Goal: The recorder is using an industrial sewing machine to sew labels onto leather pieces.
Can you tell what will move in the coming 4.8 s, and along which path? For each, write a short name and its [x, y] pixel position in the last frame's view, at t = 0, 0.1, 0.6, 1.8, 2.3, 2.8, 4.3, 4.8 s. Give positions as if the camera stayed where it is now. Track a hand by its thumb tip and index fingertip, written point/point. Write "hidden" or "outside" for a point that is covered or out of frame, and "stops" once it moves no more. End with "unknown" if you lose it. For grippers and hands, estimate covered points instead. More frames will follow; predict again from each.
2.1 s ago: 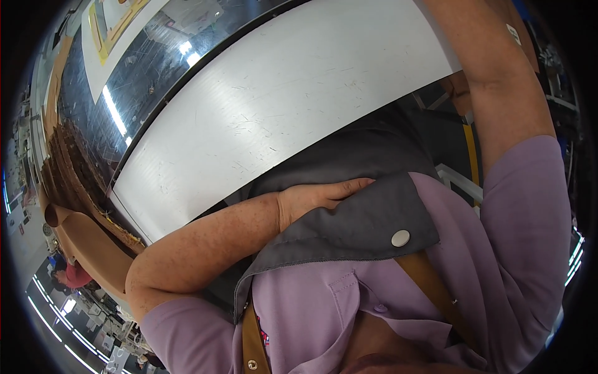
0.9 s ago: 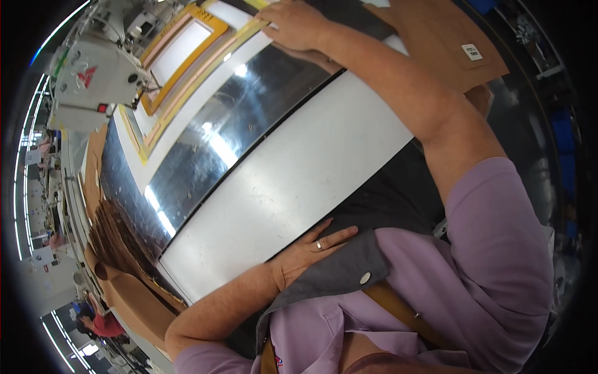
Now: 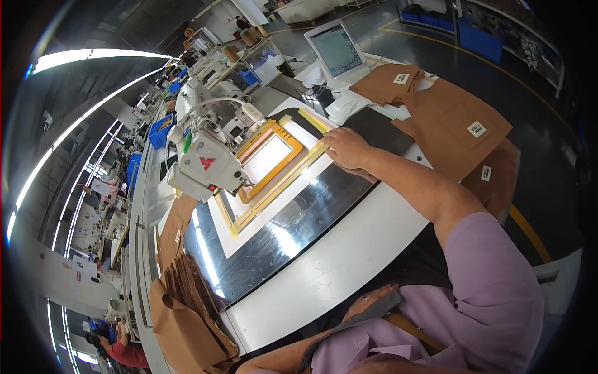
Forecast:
white translucent strip: hidden hidden hidden hidden hidden hidden [283, 199] [270, 188]
left hand: [372, 307]/[385, 287] [373, 309]/[385, 288] [372, 312]/[381, 287] [371, 290]/[386, 274] [389, 263]/[395, 240] [382, 259]/[387, 238] [273, 204]/[268, 200] [262, 209]/[249, 198]
right hand: [327, 151]/[323, 140] [328, 151]/[323, 140] [327, 150]/[323, 140] [328, 152]/[323, 141] [327, 144]/[325, 134] [353, 100]/[357, 97] [293, 193]/[295, 185] [290, 172]/[292, 166]

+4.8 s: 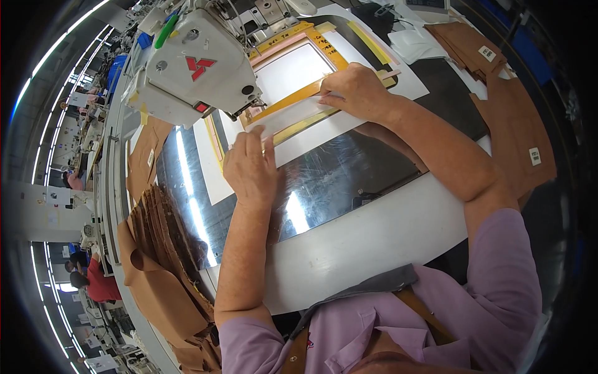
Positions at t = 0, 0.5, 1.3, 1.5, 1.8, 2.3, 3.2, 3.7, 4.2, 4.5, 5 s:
white translucent strip: [288, 115] [292, 111] [303, 106] [305, 103] [305, 103] [303, 104] [298, 110] [300, 107] [306, 105] stops
left hand: [271, 142]/[255, 125] [315, 156]/[280, 122] [313, 149]/[279, 117] [315, 146]/[279, 114] [318, 144]/[278, 114] [318, 140]/[279, 115] [318, 138]/[281, 113] [314, 137]/[280, 111] stops
right hand: [321, 101]/[326, 92] [323, 103]/[321, 94] [323, 140]/[325, 98] [324, 136]/[327, 93] [324, 132]/[329, 91] [324, 124]/[330, 87] [329, 133]/[322, 99] [322, 134]/[319, 96] [331, 118]/[338, 86] [329, 120]/[333, 88] [330, 117]/[339, 86]

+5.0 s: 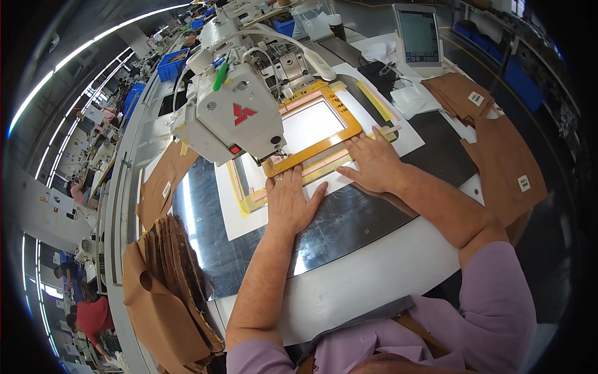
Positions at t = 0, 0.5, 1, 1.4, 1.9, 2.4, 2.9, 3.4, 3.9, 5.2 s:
white translucent strip: [322, 155] [324, 154] [318, 158] [324, 155] [311, 162] [309, 162] [314, 159] [322, 154] [316, 160] [316, 160]
large brown fabric panel: [164, 309] [164, 309] [164, 309] [164, 309] [164, 309] [164, 309] [164, 309] [164, 309] [164, 309] [352, 261]
left hand: [324, 184]/[295, 163] [324, 185]/[301, 160] [329, 180]/[304, 158] [331, 179]/[306, 159] [330, 181]/[306, 160] [330, 179]/[303, 159] [323, 178]/[300, 161] [320, 173]/[294, 166] [283, 189]/[255, 176] [357, 282]/[347, 241]
right hand: [340, 169]/[348, 141] [340, 167]/[355, 135] [346, 163]/[350, 141] [353, 153]/[368, 131] [339, 184]/[323, 160] [337, 188]/[323, 156] [331, 179]/[330, 143] [353, 158]/[365, 129] [360, 148]/[372, 118] [396, 144]/[377, 158]

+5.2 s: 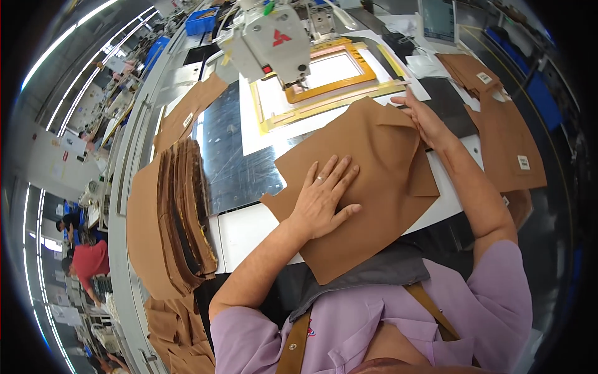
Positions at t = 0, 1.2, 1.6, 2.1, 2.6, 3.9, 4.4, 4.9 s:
large brown fabric panel: [355, 187] [358, 171] [361, 157] [353, 129] [350, 134] [339, 75] [338, 77] [335, 80]
left hand: [358, 205]/[352, 164] [286, 126]/[282, 126] [283, 119]/[270, 111] [270, 97]/[261, 90] [275, 112]/[270, 116] [296, 127]/[275, 110] [282, 122]/[274, 109] [269, 121]/[272, 110]
right hand: [404, 90]/[387, 104] [373, 108]/[384, 103] [380, 91]/[385, 88] [364, 61]/[365, 55] [369, 68]/[372, 69] [404, 82]/[401, 66] [406, 86]/[403, 71] [407, 85]/[405, 72]

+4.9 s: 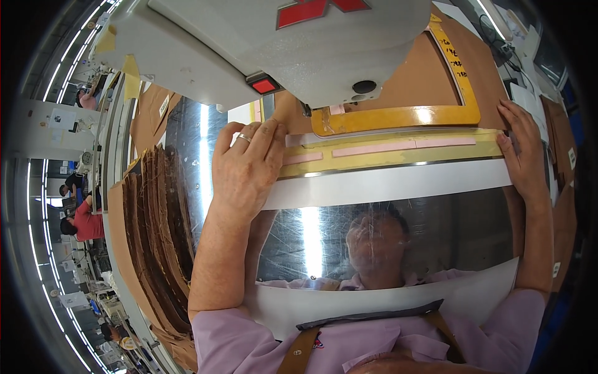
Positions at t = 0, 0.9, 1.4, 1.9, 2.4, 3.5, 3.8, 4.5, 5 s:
large brown fabric panel: [402, 84] [393, 94] [411, 81] [418, 94] [422, 89] [399, 80] [403, 83] [395, 77] [395, 73]
left hand: [275, 146]/[280, 128] [265, 156]/[269, 145] [258, 161]/[265, 153] [312, 197]/[293, 134] [279, 168]/[266, 154] [291, 157]/[275, 158] [291, 153]/[289, 129] [303, 169]/[279, 134] [309, 170]/[276, 129]
right hand: [503, 132]/[503, 107] [504, 140]/[504, 119] [503, 143]/[509, 122] [483, 167]/[492, 118] [481, 172]/[492, 128] [487, 50]/[488, 29] [484, 164]/[488, 128] [488, 154]/[492, 121] [488, 154]/[494, 118]

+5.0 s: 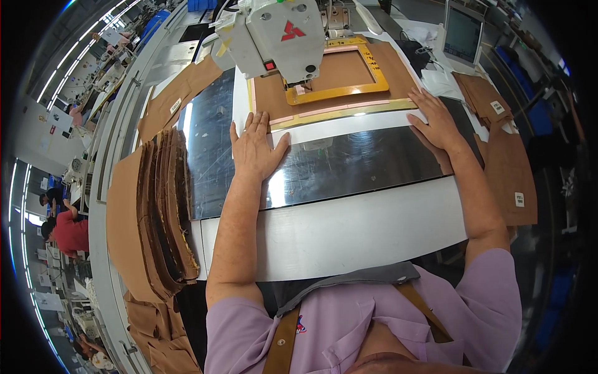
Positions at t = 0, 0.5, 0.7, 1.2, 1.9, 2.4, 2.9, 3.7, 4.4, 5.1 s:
large brown fabric panel: [335, 75] [336, 82] [337, 82] [345, 81] stops
small brown piece with label: [484, 99] [484, 99] [484, 99] [484, 99] [483, 97] [410, 107] [372, 151] [361, 114] [328, 85] [328, 85]
left hand: [284, 136]/[263, 114] [281, 136]/[260, 113] [281, 134]/[258, 112] [264, 136]/[258, 129] [260, 137]/[256, 132] [359, 132]/[356, 123] [331, 128]/[333, 126] [292, 109]/[288, 112] [291, 83]/[295, 76] [302, 78]/[305, 67]
right hand: [409, 115]/[411, 93] [408, 115]/[410, 94] [407, 114]/[410, 94] [412, 109]/[415, 100] [477, 104]/[480, 105] [404, 131]/[404, 127] [354, 126]/[355, 123] [339, 88]/[339, 87] [315, 62]/[318, 59] [314, 63]/[316, 59]

